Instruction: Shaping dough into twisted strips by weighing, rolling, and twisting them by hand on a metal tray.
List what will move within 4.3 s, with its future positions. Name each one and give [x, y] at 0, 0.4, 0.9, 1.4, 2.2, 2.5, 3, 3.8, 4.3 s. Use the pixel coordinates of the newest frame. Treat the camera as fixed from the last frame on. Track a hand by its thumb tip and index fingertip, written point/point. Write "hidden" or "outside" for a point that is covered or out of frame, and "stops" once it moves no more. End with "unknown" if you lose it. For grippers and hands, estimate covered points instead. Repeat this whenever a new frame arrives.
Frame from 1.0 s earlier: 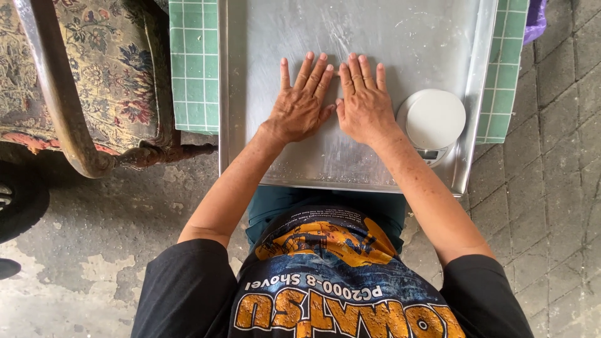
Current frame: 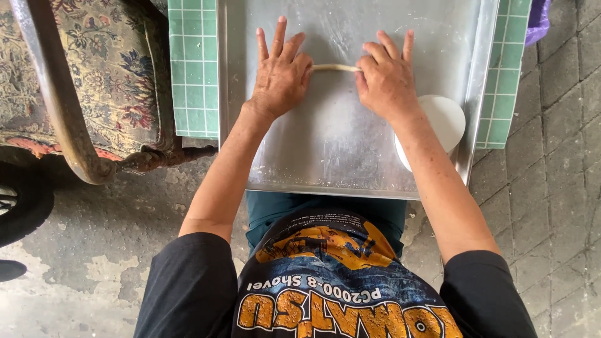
thin dough strip: [333, 68] [334, 110] [332, 112] [335, 107] [342, 90] [339, 90] [341, 84] [343, 76] [342, 67]
left hand: [310, 65]/[304, 69] [314, 116]/[310, 104] [333, 156]/[340, 130] [333, 149]/[341, 119] [338, 121]/[338, 86] [339, 136]/[341, 100] [341, 131]/[349, 94] [347, 125]/[352, 87] [351, 116]/[356, 79]
right hand: [360, 71]/[361, 72] [355, 119]/[359, 104] [339, 155]/[342, 144] [345, 150]/[345, 141] [343, 118]/[351, 83] [358, 127]/[356, 98] [355, 128]/[353, 115] [361, 120]/[358, 111] [374, 112]/[367, 105]

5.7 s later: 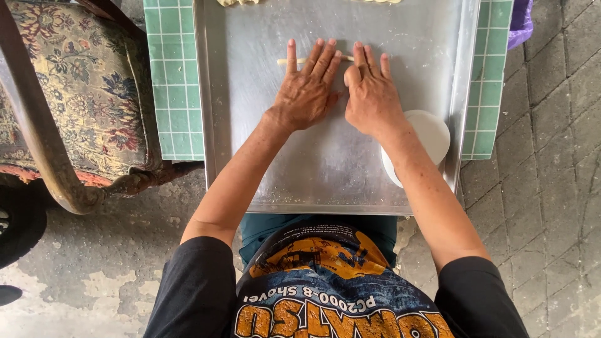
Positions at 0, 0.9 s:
thin dough strip: [331, 58] [323, 45]
left hand: [343, 94]/[340, 55] [284, 47]/[293, 30]
right hand: [359, 92]/[353, 90] [350, 54]/[352, 40]

